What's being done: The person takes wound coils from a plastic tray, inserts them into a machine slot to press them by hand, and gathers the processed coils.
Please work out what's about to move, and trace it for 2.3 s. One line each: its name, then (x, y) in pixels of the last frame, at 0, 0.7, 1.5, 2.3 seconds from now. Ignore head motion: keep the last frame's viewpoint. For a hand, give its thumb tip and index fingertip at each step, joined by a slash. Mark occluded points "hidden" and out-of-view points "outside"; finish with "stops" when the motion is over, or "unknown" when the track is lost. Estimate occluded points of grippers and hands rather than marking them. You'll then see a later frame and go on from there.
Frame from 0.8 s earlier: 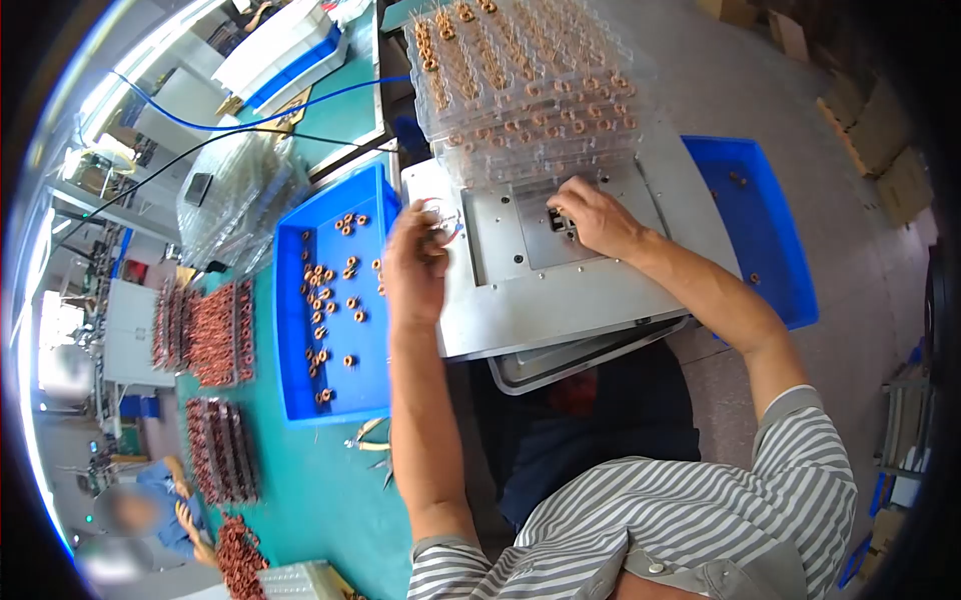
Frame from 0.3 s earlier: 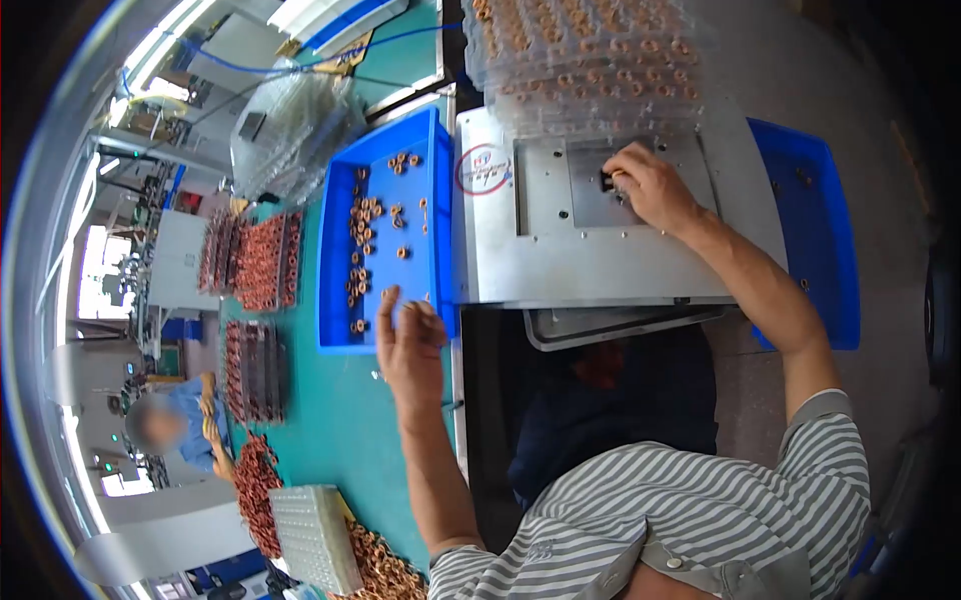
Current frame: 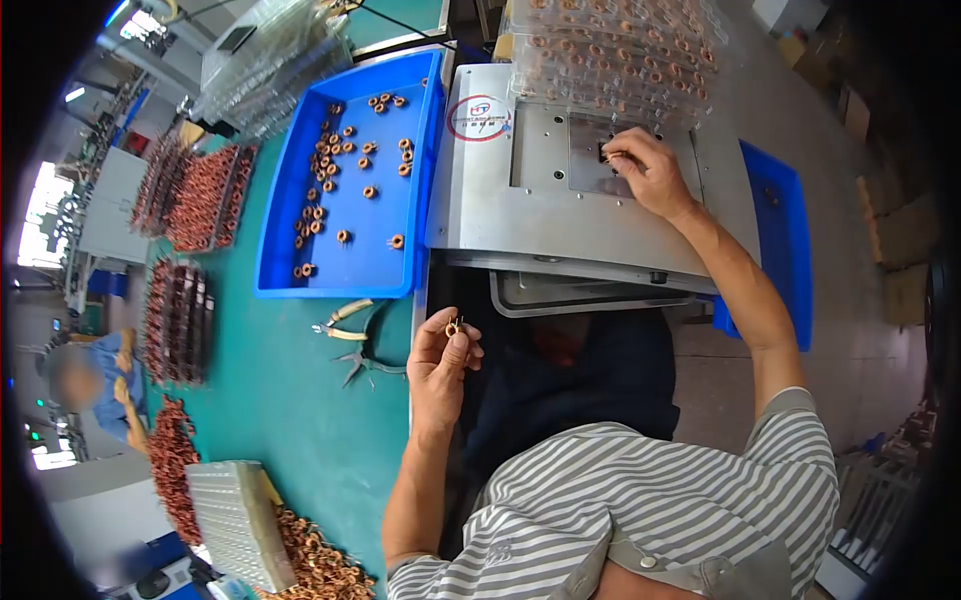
copper-wound ring coil: (453, 327) (450, 341) (487, 341) (485, 339)
left hand: (456, 332)/(450, 307) (446, 342)/(456, 329) (470, 342)/(484, 339) (477, 347)/(482, 336)
right hand: (613, 159)/(608, 148) (467, 359)/(448, 330) (493, 351)/(479, 337) (490, 348)/(491, 333)

